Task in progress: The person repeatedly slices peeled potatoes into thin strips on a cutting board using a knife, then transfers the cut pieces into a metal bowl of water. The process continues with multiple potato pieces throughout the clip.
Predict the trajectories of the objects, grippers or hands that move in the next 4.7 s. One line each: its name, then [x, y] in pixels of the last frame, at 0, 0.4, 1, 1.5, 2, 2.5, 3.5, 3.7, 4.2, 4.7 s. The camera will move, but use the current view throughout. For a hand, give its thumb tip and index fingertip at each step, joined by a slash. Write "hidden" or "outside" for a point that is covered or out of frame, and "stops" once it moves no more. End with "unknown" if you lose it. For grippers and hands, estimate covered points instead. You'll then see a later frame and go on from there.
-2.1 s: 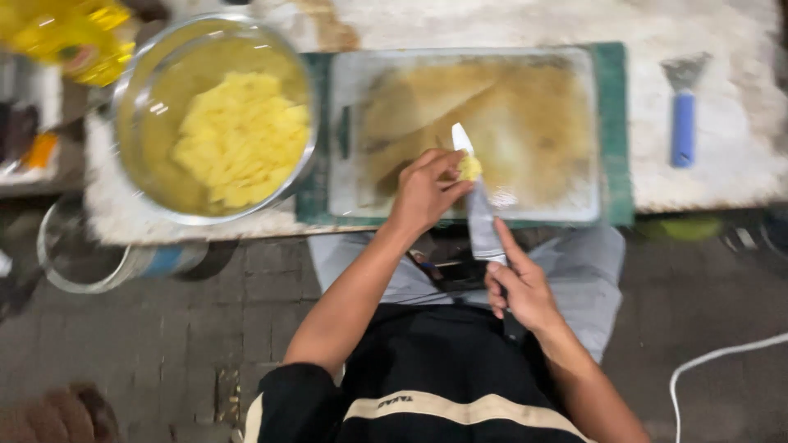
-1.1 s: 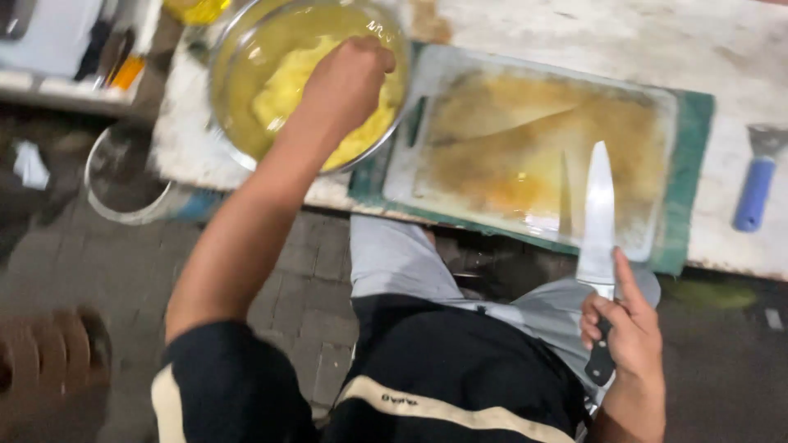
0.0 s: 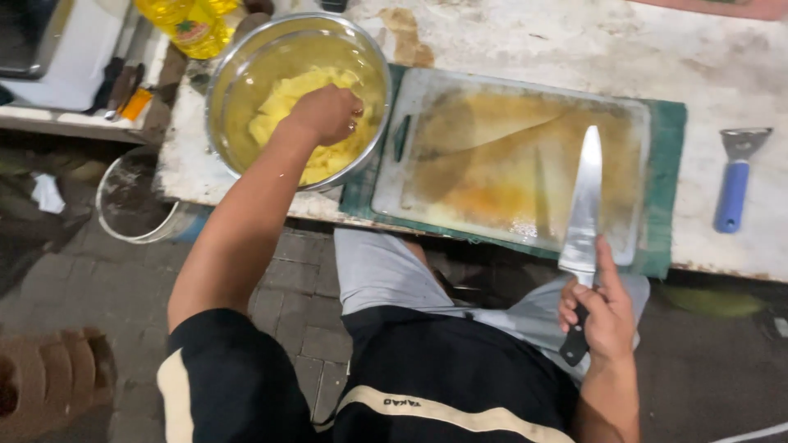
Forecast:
kitchen knife with black handle: [579, 246] [582, 259] [574, 268] [560, 262] [559, 253] [562, 253] [555, 263] [583, 279] [564, 263] [560, 261]
yellow potato slice: hidden hidden [525, 191] [528, 208] [534, 202] [536, 200] [536, 199] [535, 205] [527, 210] [529, 210]
left hand: [347, 122]/[354, 118] [333, 80]/[328, 87] [516, 194]/[528, 178] [532, 219]/[535, 207] [532, 216]/[534, 212] [534, 214]/[535, 213] [534, 213]/[533, 213] [522, 212]/[535, 194] [528, 221]/[529, 205] [527, 214]/[529, 203]
right hand: [576, 288]/[604, 237] [576, 300]/[605, 252] [572, 305]/[583, 262] [567, 310]/[565, 265] [575, 316]/[569, 264] [580, 310]/[574, 262] [568, 315]/[561, 268] [592, 324]/[593, 276] [570, 317]/[569, 271] [567, 317]/[565, 268]

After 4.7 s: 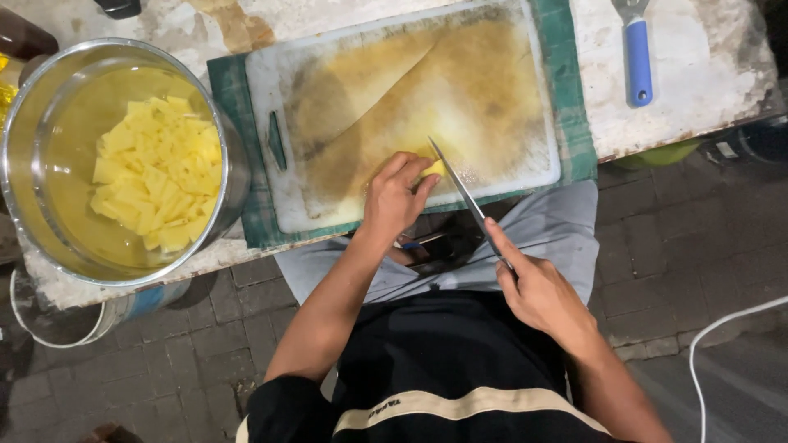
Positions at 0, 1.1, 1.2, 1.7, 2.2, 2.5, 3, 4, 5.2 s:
kitchen knife with black handle: [480, 217] [475, 221] [474, 222] [473, 220] [508, 232] [480, 230] [458, 223] [478, 204] [495, 197]
left hand: [435, 174]/[432, 161] [432, 176]/[432, 167] [431, 178]/[431, 168] [427, 177]/[425, 168] [425, 177]/[425, 160] [427, 177]/[442, 152] [430, 174]/[425, 148] [150, 151]/[154, 137] [210, 137]/[208, 120]
right hand: [505, 273]/[487, 221] [503, 274]/[484, 226] [501, 273]/[484, 224] [503, 272]/[482, 223] [527, 262]/[511, 220] [497, 259]/[488, 217] [476, 251]/[468, 208] [495, 245]/[495, 178] [505, 242]/[516, 178]

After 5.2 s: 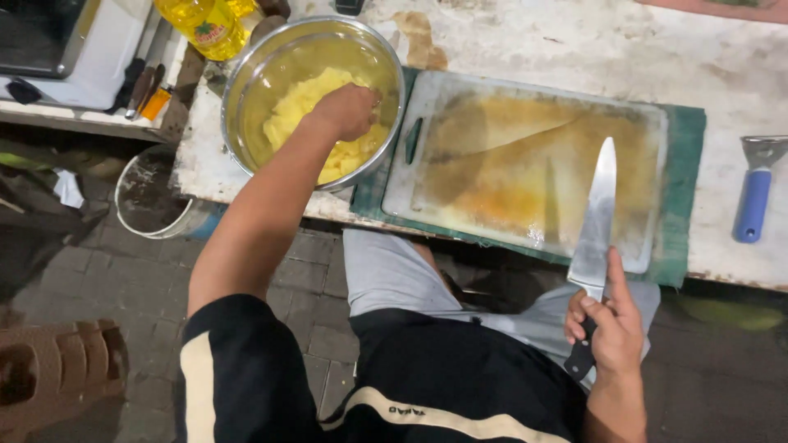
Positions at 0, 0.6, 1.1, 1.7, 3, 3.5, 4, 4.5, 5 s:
kitchen knife with black handle: [591, 258] [596, 272] [599, 273] [577, 267] [580, 265] [582, 274] [603, 291] [576, 273] [573, 271]
yellow potato slice: hidden hidden [485, 118] [547, 212] [556, 204] [554, 205] [551, 212] [539, 216] [538, 216]
left hand: [372, 116]/[375, 104] [350, 82]/[362, 79] [466, 116]/[481, 109] [546, 224]/[551, 211] [553, 216]/[553, 213] [545, 217]/[548, 215] [544, 217]/[559, 205] [545, 226]/[542, 209] [541, 227]/[541, 211]
right hand: [585, 302]/[618, 249] [588, 312]/[622, 264] [592, 305]/[618, 266] [586, 326]/[586, 279] [596, 333]/[589, 277] [599, 334]/[593, 280] [609, 339]/[610, 288] [586, 332]/[580, 282] [586, 328]/[582, 277]

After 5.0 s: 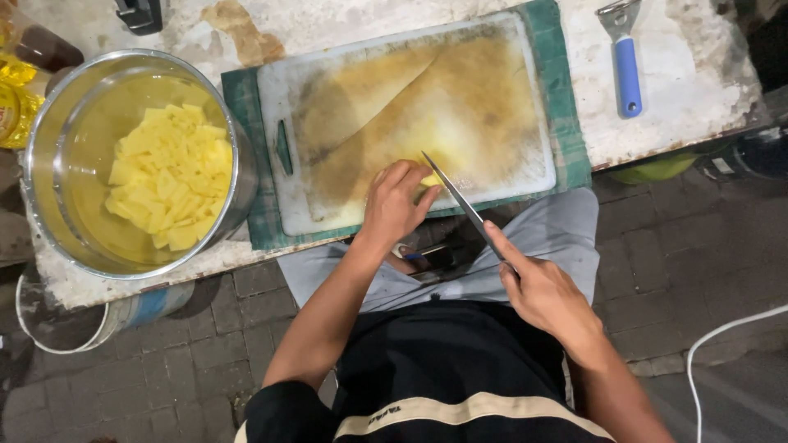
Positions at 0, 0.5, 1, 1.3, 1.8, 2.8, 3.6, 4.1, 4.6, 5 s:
kitchen knife with black handle: [479, 224] [479, 223] [475, 226] [470, 227] [495, 241] [362, 217] [497, 221] [486, 225] stops
yellow potato slice: [431, 180] [430, 180] [429, 182] [433, 178] [431, 179] [260, 133] hidden hidden hidden hidden
left hand: [439, 189]/[431, 174] [436, 189]/[428, 173] [432, 191]/[425, 176] [426, 188]/[424, 179] [424, 189]/[425, 166] [275, 147]/[253, 129] [174, 179]/[164, 194] [170, 207]/[150, 168] [119, 145]/[110, 162] [433, 180]/[430, 160]
right hand: [510, 275]/[490, 226] [510, 276]/[489, 225] [507, 275]/[485, 225] [505, 278]/[479, 230] [512, 272]/[504, 227] [380, 241]/[344, 178] [509, 252]/[514, 196] [500, 253]/[496, 198] [502, 254]/[498, 201] [504, 269]/[497, 221]

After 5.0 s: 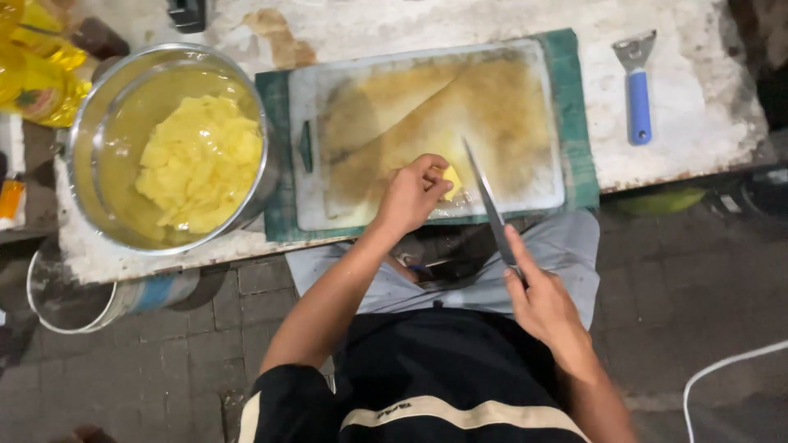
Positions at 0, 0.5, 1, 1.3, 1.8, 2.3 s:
kitchen knife with black handle: [499, 230] [489, 231] [485, 225] [485, 230] [489, 226] [483, 235]
left hand: [448, 187]/[445, 168] [449, 198]/[448, 182] [449, 197]/[450, 180] [450, 197]/[447, 185] stops
right hand: [511, 276]/[508, 229] [515, 282]/[497, 236] [511, 279]/[491, 231] [512, 281]/[493, 234] [514, 280]/[497, 231] [509, 282]/[488, 234]

